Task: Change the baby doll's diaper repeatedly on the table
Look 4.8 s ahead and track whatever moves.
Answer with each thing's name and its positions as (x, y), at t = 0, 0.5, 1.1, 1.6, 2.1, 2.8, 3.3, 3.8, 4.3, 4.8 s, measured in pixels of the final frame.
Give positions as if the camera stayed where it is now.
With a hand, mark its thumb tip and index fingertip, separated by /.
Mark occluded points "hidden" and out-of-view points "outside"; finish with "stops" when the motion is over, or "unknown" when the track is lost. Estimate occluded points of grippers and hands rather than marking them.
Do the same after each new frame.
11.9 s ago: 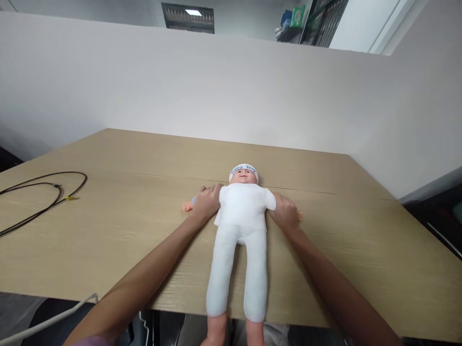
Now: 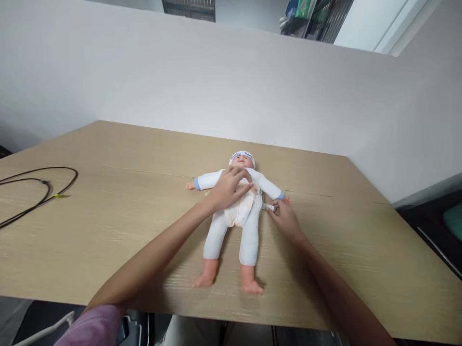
left hand: (251, 184)/(249, 184) (259, 208)/(259, 194) (254, 194)/(261, 184) (252, 195)/(259, 188) (252, 195)/(259, 188) (255, 192)/(257, 187) (254, 193)/(256, 190) (252, 192)/(255, 190) (214, 187)/(216, 187) (208, 204)/(200, 205)
right hand: (267, 207)/(271, 209) (265, 196)/(267, 205) (260, 193)/(261, 201) (259, 193)/(260, 200) (259, 192)/(262, 201) (256, 193)/(257, 196) (257, 192)/(260, 192) (257, 193)/(259, 193) (263, 195)/(266, 195) (219, 190)/(215, 185)

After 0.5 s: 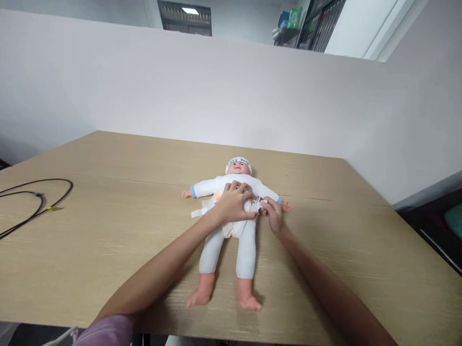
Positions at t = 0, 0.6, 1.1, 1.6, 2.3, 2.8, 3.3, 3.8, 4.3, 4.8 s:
left hand: (257, 214)/(256, 199) (251, 200)/(258, 190) (249, 201)/(256, 193) (249, 201)/(256, 194) (252, 197)/(255, 193) (251, 199)/(253, 196) (249, 198)/(252, 196) (210, 194)/(212, 194) (205, 212)/(197, 213) (201, 199)/(197, 197)
right hand: (263, 202)/(266, 211) (257, 199)/(259, 206) (256, 198)/(258, 206) (257, 198)/(260, 207) (254, 199)/(255, 202) (254, 198)/(258, 198) (255, 198)/(257, 198) (260, 201)/(264, 201) (216, 197)/(212, 192) (218, 202)/(209, 210)

